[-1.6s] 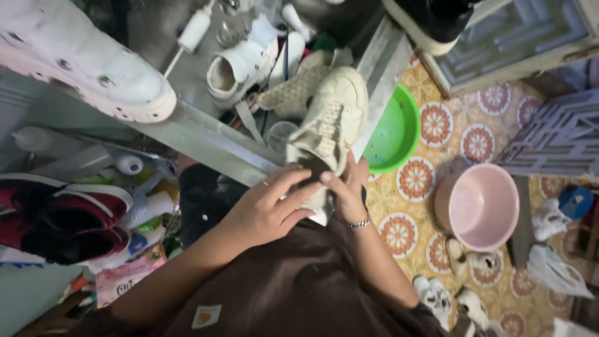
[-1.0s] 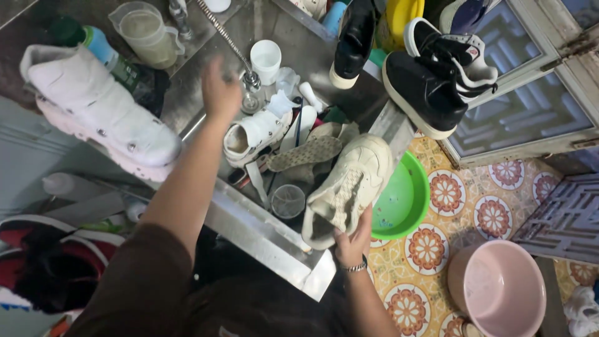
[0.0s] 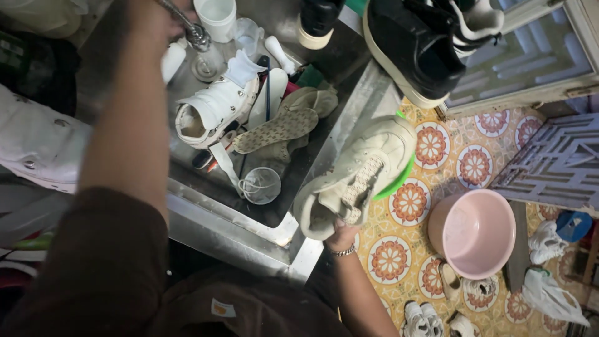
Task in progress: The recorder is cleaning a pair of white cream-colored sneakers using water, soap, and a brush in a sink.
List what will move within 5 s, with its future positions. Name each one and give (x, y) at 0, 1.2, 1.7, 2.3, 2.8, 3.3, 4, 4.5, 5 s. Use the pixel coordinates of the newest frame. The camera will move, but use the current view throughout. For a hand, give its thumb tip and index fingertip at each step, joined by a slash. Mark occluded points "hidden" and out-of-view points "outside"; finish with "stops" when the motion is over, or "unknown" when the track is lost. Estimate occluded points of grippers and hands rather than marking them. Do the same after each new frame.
cream sneaker with gold lettering: (358, 178) (258, 89) (250, 91) (250, 86) (270, 75) (259, 84) (250, 90) (246, 99) (248, 98)
chrome flexible faucet sprayer: hidden (218, 41) (222, 44) (223, 45) (215, 60) (207, 68) stops
right hand: (337, 218)/(351, 191) (248, 128)/(283, 100) (247, 132)/(277, 98) (248, 124)/(281, 91) (262, 96)/(283, 74) (255, 94)/(261, 81) (262, 87)/(256, 85) (261, 87)/(255, 89) (269, 88)/(252, 94)

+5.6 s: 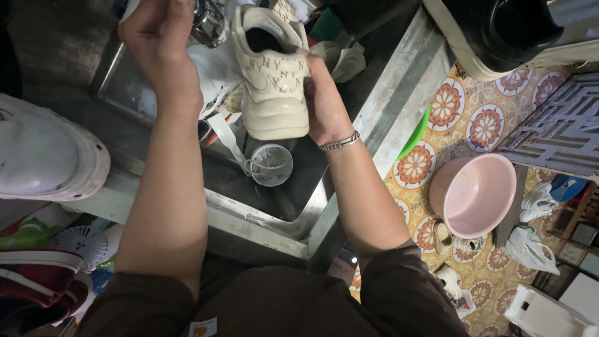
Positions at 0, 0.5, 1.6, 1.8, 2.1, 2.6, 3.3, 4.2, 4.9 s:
cream sneaker with gold lettering: (272, 70) (270, 62) (274, 67) (275, 69) (276, 68) (275, 67) (272, 66) (297, 28) (289, 7)
chrome flexible faucet sprayer: (208, 23) (194, 9) (181, 11) stops
left hand: outside/(190, 22) outside (281, 69)/(274, 46) (269, 71)/(275, 54) (266, 69)/(275, 59) (268, 52)/(264, 61) (231, 41)/(240, 45) (230, 55)/(250, 45) (205, 50)/(196, 49)
right hand: (307, 56)/(275, 63) (304, 48)/(275, 55) (300, 53)/(279, 59) (301, 55)/(282, 60) (301, 54)/(284, 61) (298, 55)/(283, 59) (296, 58)/(283, 59) (279, 83)/(345, 23) (290, 80)/(354, 39)

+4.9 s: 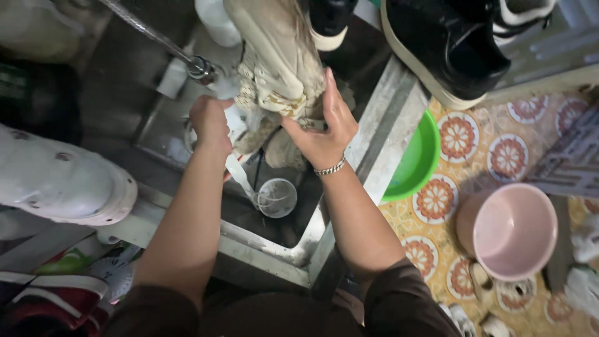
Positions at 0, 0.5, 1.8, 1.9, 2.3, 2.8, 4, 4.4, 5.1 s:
cream sneaker with gold lettering: (279, 56) (276, 59) (308, 86) (308, 85) (303, 77) (286, 64) (222, 226) (175, 246) (179, 247)
white scrub brush with blue bristles: (240, 176) (240, 176) (240, 176) (240, 176) (240, 176) (240, 176) hidden (230, 173) (239, 157)
left hand: (226, 97)/(219, 97) (135, 24)/(128, 5) (213, 313)/(217, 303) (199, 311)/(195, 305) (166, 203)/(162, 193) (167, 180)/(158, 170) (246, 308)/(222, 284) (191, 305)/(182, 281) (195, 311)/(173, 285)
right hand: (286, 110)/(329, 73) (291, 116)/(330, 86) (298, 105)/(345, 70) (302, 105)/(342, 69) (306, 102)/(326, 65) (292, 103)/(308, 65) (239, 274)/(259, 222) (241, 182)/(249, 173) (252, 166)/(249, 156)

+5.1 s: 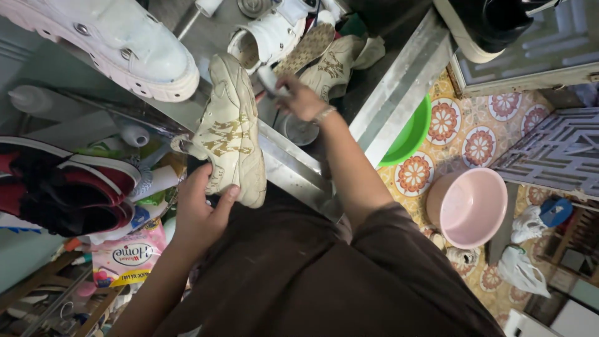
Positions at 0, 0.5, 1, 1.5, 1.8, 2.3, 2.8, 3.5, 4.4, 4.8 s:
cream sneaker with gold lettering: (229, 131) (230, 130) (227, 129) (224, 131) (225, 131) (224, 133) (224, 131) (223, 132) (233, 155) (299, 173)
white scrub brush with blue bristles: (272, 83) (305, 122) hidden hidden hidden hidden hidden hidden (332, 104) (345, 133)
left hand: (234, 189)/(217, 165) (238, 188)/(207, 153) (262, 199)/(202, 151) (267, 203)/(201, 151) (265, 202)/(200, 151) (265, 202)/(202, 151) (267, 199)/(204, 156) (272, 199)/(222, 154) (256, 201)/(225, 164) (294, 189)/(285, 159)
right hand: (281, 97)/(278, 89) (317, 119)/(318, 120) (292, 123)/(295, 122) (289, 122)/(290, 122) (289, 121)/(291, 123) (290, 121)/(292, 122) (290, 120)/(292, 121) (296, 120)/(298, 118) (352, 130)/(342, 122) (361, 165)/(362, 145)

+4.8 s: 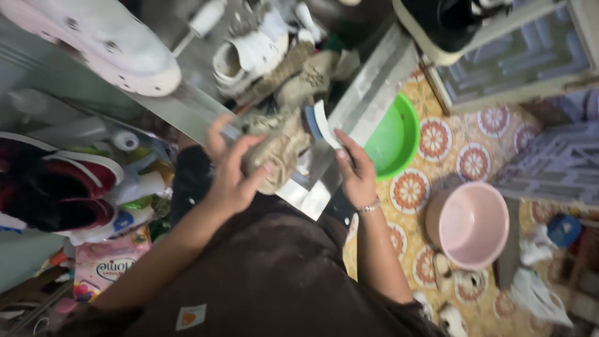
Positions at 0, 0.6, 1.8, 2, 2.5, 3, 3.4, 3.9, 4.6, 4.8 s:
cream sneaker with gold lettering: (273, 150) (285, 141) (302, 147) (302, 148) (302, 146) (303, 148) (302, 148) (302, 148) (301, 143) (307, 140)
white scrub brush with blue bristles: (323, 125) (315, 132) (330, 123) (323, 130) (314, 130) (304, 138) (305, 137) (314, 131) (311, 129) (280, 156)
left hand: (269, 166)/(260, 136) (295, 194)/(286, 159) (293, 186)/(280, 137) (293, 188)/(279, 137) (293, 188)/(278, 138) (292, 189)/(279, 140) (292, 189)/(277, 140) (294, 190)/(280, 142) (296, 184)/(276, 135) (296, 184)/(275, 136)
right hand: (338, 153)/(338, 134) (317, 168)/(317, 126) (330, 142)/(336, 125) (318, 154)/(323, 133) (325, 147)/(334, 135) (308, 152)/(311, 130) (309, 152)/(308, 132) (315, 145)/(313, 124) (306, 158)/(302, 143) (296, 165)/(293, 153)

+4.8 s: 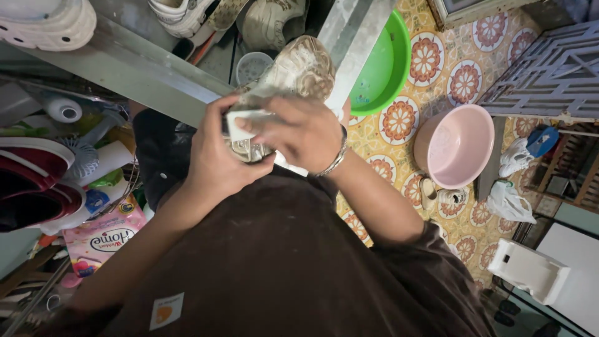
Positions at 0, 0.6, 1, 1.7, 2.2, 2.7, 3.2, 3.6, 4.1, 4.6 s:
cream sneaker with gold lettering: (279, 98) (281, 99) (274, 104) (276, 105) (280, 101) (276, 108) (276, 114) stops
white scrub brush with blue bristles: (247, 124) (249, 129) (287, 98) (323, 74) (268, 106) (318, 54) (280, 83) (318, 43) (288, 68) (306, 47)
left hand: (274, 154)/(237, 99) (273, 155)/(236, 98) (273, 155)/(239, 99) (270, 156)/(243, 100) (271, 156)/(241, 99) (271, 162)/(243, 104) (273, 165)/(246, 111) (271, 168)/(249, 116) (270, 170)/(251, 120) (269, 172)/(250, 125)
right hand: (269, 133)/(262, 119) (275, 134)/(263, 124) (290, 128)/(283, 108) (312, 104)/(308, 82) (294, 113)/(286, 87) (309, 84)/(308, 58) (291, 99)/(287, 83) (313, 74)/(311, 47) (303, 86)/(301, 65) (316, 70)/(311, 38)

